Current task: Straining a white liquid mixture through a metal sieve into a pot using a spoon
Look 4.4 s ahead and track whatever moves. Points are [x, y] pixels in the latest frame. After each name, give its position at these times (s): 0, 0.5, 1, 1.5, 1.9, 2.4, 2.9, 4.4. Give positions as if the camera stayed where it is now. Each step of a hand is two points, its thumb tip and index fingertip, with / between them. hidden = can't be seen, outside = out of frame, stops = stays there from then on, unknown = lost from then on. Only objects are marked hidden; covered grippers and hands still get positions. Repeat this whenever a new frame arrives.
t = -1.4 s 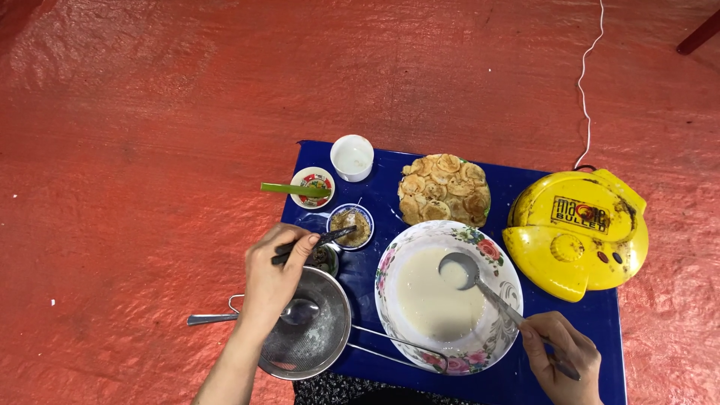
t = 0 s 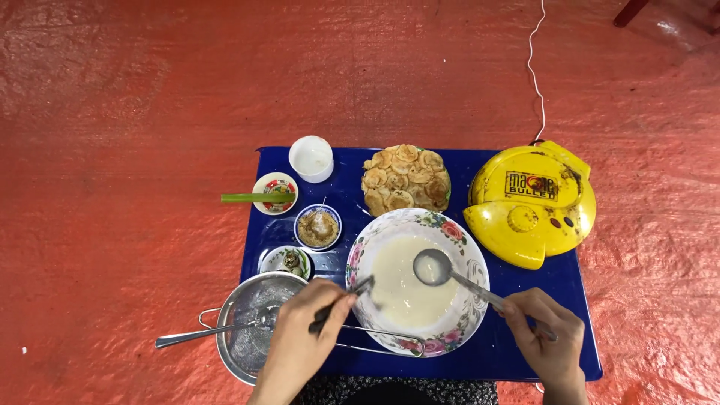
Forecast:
metal ladle: [474, 288] [452, 284] [478, 287] [448, 283] [483, 291] [482, 305] [446, 291] [449, 287]
black chopsticks: [343, 301] [376, 319] [344, 306] [345, 311] [351, 315] [352, 316] [342, 323] [347, 321]
left hand: [352, 299]/[347, 306] [384, 323]/[399, 319] [350, 305]/[351, 310] [357, 311]/[350, 316] [369, 317]/[357, 322] [374, 323]/[362, 324] [361, 323]/[352, 325] [365, 324]/[355, 323]
right hand: [507, 304]/[502, 308] [481, 303]/[480, 309] [515, 296]/[505, 307] [483, 297]/[472, 304] [511, 295]/[507, 310] [513, 303]/[507, 319] [482, 286]/[474, 313] [485, 285]/[477, 306]

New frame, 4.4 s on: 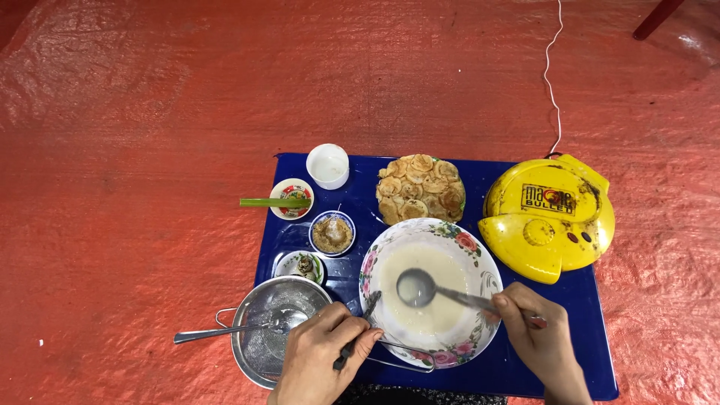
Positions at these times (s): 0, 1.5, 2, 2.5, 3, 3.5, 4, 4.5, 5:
metal ladle: [462, 298] [496, 305] [499, 296] [477, 297] [467, 303] [470, 310] [491, 310] [487, 311] [492, 295]
black chopsticks: [360, 328] [368, 331] [372, 325] [398, 343] [376, 350] [378, 344] [382, 351] [396, 357] [329, 343]
left hand: [378, 332]/[368, 331] [391, 333]/[376, 338] [391, 330]/[386, 329] [417, 370]/[414, 360] [398, 365]/[392, 353] [386, 388]/[370, 370] [411, 388]/[386, 386] [423, 396]/[394, 392] [266, 377]/[300, 357]
right hand: [499, 298]/[490, 318] [536, 299]/[528, 321] [537, 296]/[528, 310] [513, 305]/[501, 318] [505, 306]/[497, 324] [509, 309]/[499, 327] [528, 317]/[518, 329] [531, 316]/[521, 332] [556, 289]/[535, 299]

